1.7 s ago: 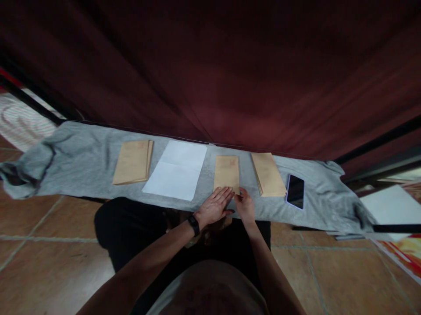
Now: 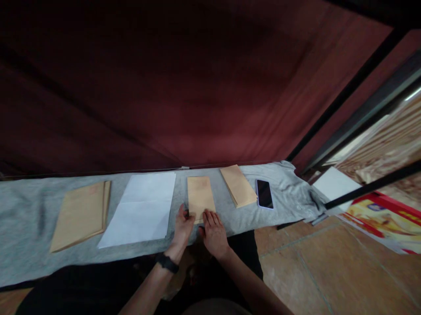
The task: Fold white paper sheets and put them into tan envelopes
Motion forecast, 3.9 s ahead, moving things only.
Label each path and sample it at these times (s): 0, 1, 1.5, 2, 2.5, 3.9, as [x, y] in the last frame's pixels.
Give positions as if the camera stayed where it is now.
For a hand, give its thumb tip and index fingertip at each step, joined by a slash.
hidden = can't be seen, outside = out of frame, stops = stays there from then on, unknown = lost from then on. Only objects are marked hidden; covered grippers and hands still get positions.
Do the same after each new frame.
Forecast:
tan envelope: [201, 198] [240, 181] [239, 182] [238, 183] [238, 183] [237, 187]
left hand: [195, 215]/[189, 203] [212, 216]/[212, 215] [211, 221]/[214, 219] [211, 222]/[216, 219] [212, 227]/[218, 220] [153, 219]/[136, 211]
right hand: [200, 228]/[202, 213] [246, 194]/[249, 200] unknown

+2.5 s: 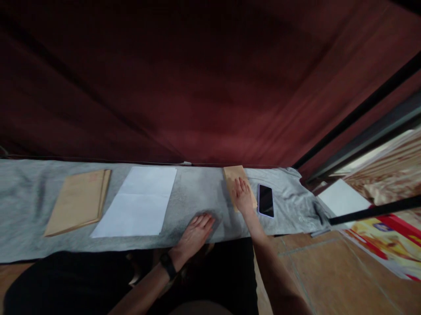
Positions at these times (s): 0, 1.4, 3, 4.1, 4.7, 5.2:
white paper sheet: [139, 199] [138, 200] [180, 207] [195, 199] [196, 217] [196, 216]
left hand: [208, 229]/[215, 222] [149, 214]/[133, 204] [160, 200]/[156, 208] [177, 216]/[185, 211] [174, 230]/[188, 221] [173, 234]/[187, 225]
right hand: [234, 190]/[235, 182] [210, 205]/[209, 198] [202, 205]/[203, 202] unknown

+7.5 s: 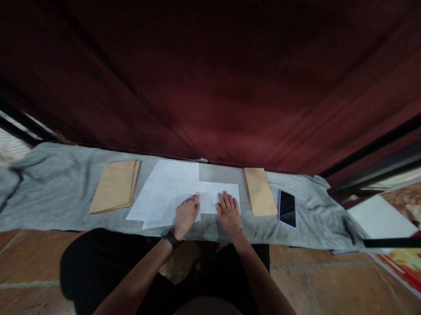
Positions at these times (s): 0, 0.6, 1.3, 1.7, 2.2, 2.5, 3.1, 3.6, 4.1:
white paper sheet: [218, 198] [219, 198] [219, 198] [219, 198] [220, 198] [223, 189] [223, 201] [222, 206] [223, 205]
left hand: [196, 204]/[197, 197] [221, 200]/[218, 189] [214, 199]/[213, 189] [216, 201]/[213, 189] [212, 200]/[212, 187] [201, 193]/[199, 180] [233, 216]/[237, 208] [222, 192]/[227, 183] [221, 202]/[223, 194]
right hand: [218, 207]/[220, 195] [222, 207]/[221, 195] [216, 196]/[217, 187] [229, 199]/[233, 189] [236, 197]/[235, 197] [248, 187]/[244, 183] [227, 232]/[220, 222] stops

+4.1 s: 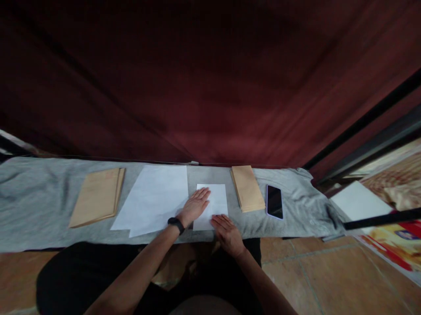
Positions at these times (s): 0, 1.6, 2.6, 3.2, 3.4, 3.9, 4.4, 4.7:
white paper sheet: [211, 206] [211, 204] [210, 189] [211, 204] [211, 204] [216, 203] [212, 205] [214, 209]
left hand: [209, 202]/[212, 194] [214, 245]/[220, 228] [204, 232]/[208, 217] [217, 222]/[213, 207] [209, 222]/[202, 207] [223, 222]/[218, 203] unknown
right hand: [217, 232]/[208, 222] [202, 204]/[199, 195] unknown

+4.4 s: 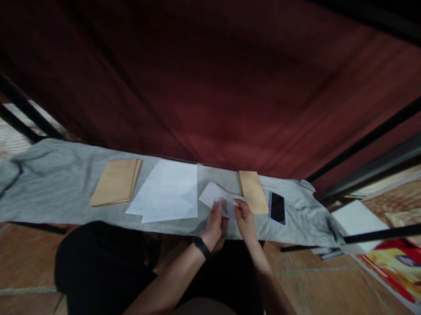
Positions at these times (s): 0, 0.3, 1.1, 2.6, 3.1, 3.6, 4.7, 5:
white paper sheet: [222, 200] [221, 206] [223, 209] [220, 205] stops
right hand: [237, 207]/[234, 200] [231, 221]/[227, 211] [242, 222]/[243, 213] [225, 209]/[226, 199] [239, 220]/[241, 210] [244, 204]/[243, 205] [235, 225]/[230, 220] [234, 208]/[235, 202]

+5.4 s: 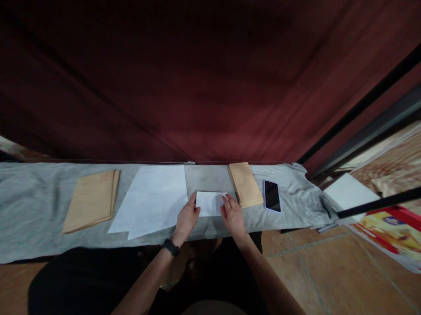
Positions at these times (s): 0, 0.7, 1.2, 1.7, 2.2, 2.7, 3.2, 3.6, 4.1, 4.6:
left hand: [197, 208]/[195, 193] [213, 214]/[213, 202] [211, 217]/[214, 205] [208, 224]/[206, 209] [204, 225]/[205, 214] [146, 202]/[141, 194] [101, 206]/[93, 199] [202, 224]/[207, 213] [198, 219]/[208, 213] [201, 214]/[207, 214]
right hand: [223, 208]/[222, 198] [220, 213]/[218, 201] [212, 211]/[213, 199] [213, 211]/[216, 198] [212, 211]/[216, 199] [212, 210]/[217, 198] [210, 213]/[214, 199] [210, 217]/[212, 204] [209, 219]/[213, 204] [212, 214]/[212, 204]

